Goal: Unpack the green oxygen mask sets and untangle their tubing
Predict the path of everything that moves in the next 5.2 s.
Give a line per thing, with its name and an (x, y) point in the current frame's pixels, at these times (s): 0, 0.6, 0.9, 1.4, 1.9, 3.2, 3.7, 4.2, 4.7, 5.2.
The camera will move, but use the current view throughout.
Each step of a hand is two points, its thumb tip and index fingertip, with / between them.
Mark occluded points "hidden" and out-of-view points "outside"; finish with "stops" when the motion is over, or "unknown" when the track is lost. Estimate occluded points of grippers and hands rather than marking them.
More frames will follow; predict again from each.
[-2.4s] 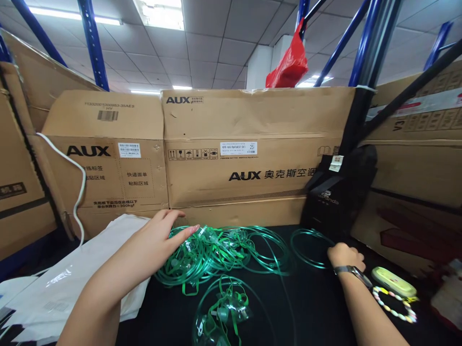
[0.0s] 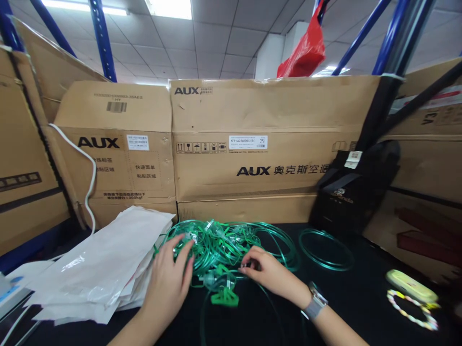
green oxygen tubing coil: (245, 303) (251, 292) (260, 277) (248, 289) (251, 287) (234, 295) (237, 291) (231, 292) (222, 289) (219, 283)
clear oxygen mask with green strap: (220, 286) (209, 291) (186, 283) (183, 270) (175, 284) hidden hidden hidden hidden hidden
left hand: (190, 263)/(195, 244) (209, 289)/(216, 290) (178, 270)/(187, 265) (207, 288)/(210, 277) (203, 290)/(206, 294) (204, 258)/(208, 277) (211, 266)/(215, 288) (210, 266)/(214, 288) (208, 262)/(212, 287) (192, 248)/(189, 272)
right hand: (240, 270)/(241, 270) (266, 238)/(266, 239) (282, 219)/(274, 226) (238, 286)/(232, 296) (252, 237)/(250, 244) (249, 264)/(244, 246) (232, 279)/(228, 266) (237, 273)/(236, 277) (251, 248)/(250, 256) (234, 264)/(234, 277)

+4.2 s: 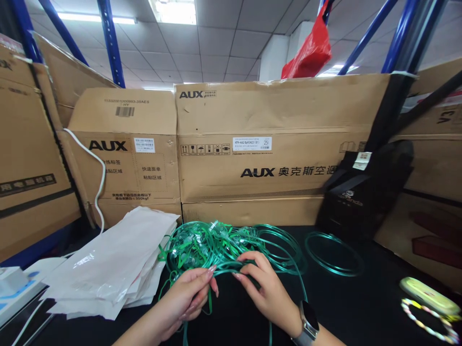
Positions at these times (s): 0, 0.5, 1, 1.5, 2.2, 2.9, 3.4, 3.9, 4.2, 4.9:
green oxygen tubing coil: (235, 293) (226, 290) (223, 284) (228, 287) (234, 274) (234, 281) (197, 306) (206, 289) (207, 291) (223, 282)
left hand: (214, 267)/(218, 290) (212, 263)/(215, 289) (196, 249)/(193, 272) (207, 259)/(209, 272) (196, 253)/(198, 268) (216, 275)/(218, 281) unknown
right hand: (241, 275)/(240, 279) (255, 250)/(254, 258) (238, 266)/(238, 279) (235, 267)/(224, 263) (275, 233)/(279, 220) (259, 194)/(256, 203) (191, 278)/(171, 262) (233, 261)/(228, 243) (233, 261)/(226, 257) (252, 242)/(251, 239)

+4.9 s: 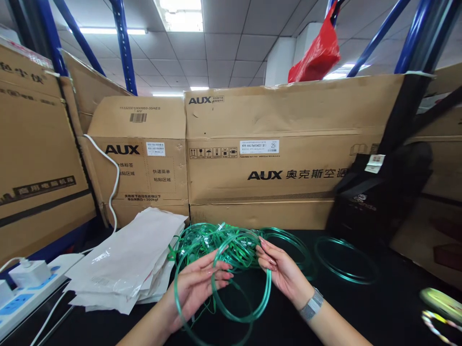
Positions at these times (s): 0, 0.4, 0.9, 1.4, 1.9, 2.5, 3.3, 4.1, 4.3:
green oxygen tubing coil: (231, 284) (231, 293) (229, 299) (229, 297) (231, 293) (218, 284) (235, 296) (234, 305) (230, 299)
left hand: (214, 268)/(222, 251) (198, 248)/(226, 258) (212, 258)/(222, 272) (211, 258)/(218, 268) (215, 261)/(213, 279) (190, 245)/(190, 266) (220, 271)/(217, 289) (225, 275)/(230, 291) (213, 262)/(216, 273)
right hand: (260, 245)/(259, 242) (256, 255)/(249, 255) (246, 254)/(245, 266) (243, 254)/(244, 265) (254, 245)/(246, 250) (241, 275)/(245, 277) (266, 233)/(260, 233) (239, 279)/(228, 259) (238, 271)/(229, 248)

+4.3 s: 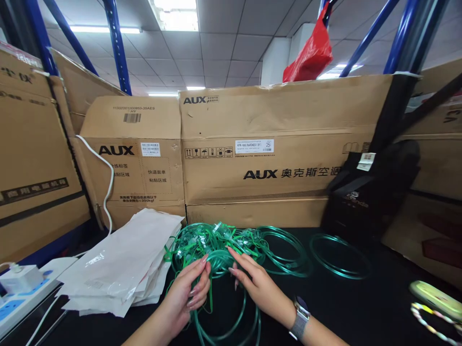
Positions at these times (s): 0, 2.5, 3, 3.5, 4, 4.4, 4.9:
green oxygen tubing coil: (225, 298) hidden (320, 246) (319, 241) stops
green oxygen tubing loops: (282, 251) (282, 251) (282, 251) (282, 251) (275, 249) (276, 249) (271, 244)
left hand: (209, 261)/(212, 273) (218, 272)/(223, 280) stops

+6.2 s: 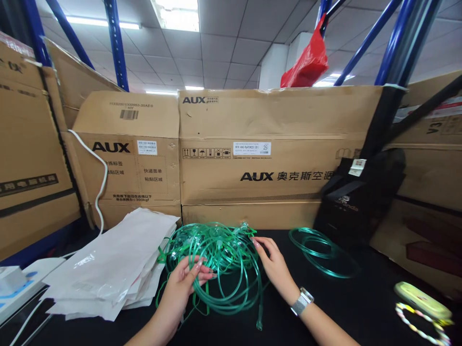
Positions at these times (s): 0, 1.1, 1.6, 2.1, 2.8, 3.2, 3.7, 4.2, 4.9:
green oxygen tubing loops: (227, 274) (234, 296) (238, 296) (236, 298) (234, 291) (225, 276) (229, 280) (219, 271) (232, 275)
clear oxygen mask with green strap: (220, 237) (216, 239) (222, 226) (219, 230) (215, 234) hidden hidden hidden hidden
left hand: (205, 262)/(204, 260) (223, 294)/(219, 292) (224, 296)/(220, 294) (225, 298)/(222, 296) (217, 279)/(215, 279) (196, 256)/(198, 250) (192, 257)/(198, 249) (175, 249)/(186, 251) (211, 269)/(215, 272)
right hand: (255, 242)/(251, 239) (215, 246)/(225, 246) (221, 230)/(220, 239) (220, 232)/(223, 244) (238, 223)/(236, 219) (267, 234)/(264, 234) (252, 244)/(246, 246) (232, 272)/(225, 257) (246, 248)/(244, 261)

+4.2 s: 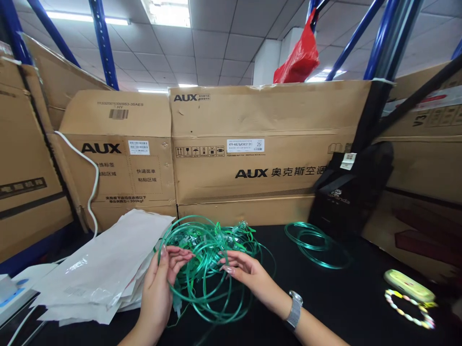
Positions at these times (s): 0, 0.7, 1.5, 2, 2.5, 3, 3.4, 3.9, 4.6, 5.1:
green oxygen tubing loops: (208, 269) (223, 272) (221, 272) (211, 269) (218, 276) (217, 272) (218, 273) (228, 290) (233, 296) (234, 300)
clear oxygen mask with green strap: (243, 233) (243, 233) (243, 233) (243, 233) (243, 233) (259, 225) (265, 229) stops
left hand: (170, 249)/(181, 250) (207, 267)/(211, 269) (202, 264)/(204, 257) (176, 249)/(178, 250) (187, 254)/(182, 268) (171, 244)/(165, 258) (172, 246)/(166, 259) (204, 266)/(215, 304) (205, 286)/(191, 305) (222, 299)/(203, 320)
right hand: (228, 269)/(221, 254) (241, 245)/(240, 257) (236, 254)/(232, 261) (229, 278)/(243, 323) (261, 231)/(260, 231) (294, 219)/(291, 220) (283, 218)/(274, 215) (259, 241)/(249, 228) (240, 251)/(233, 246) (239, 254)/(234, 263)

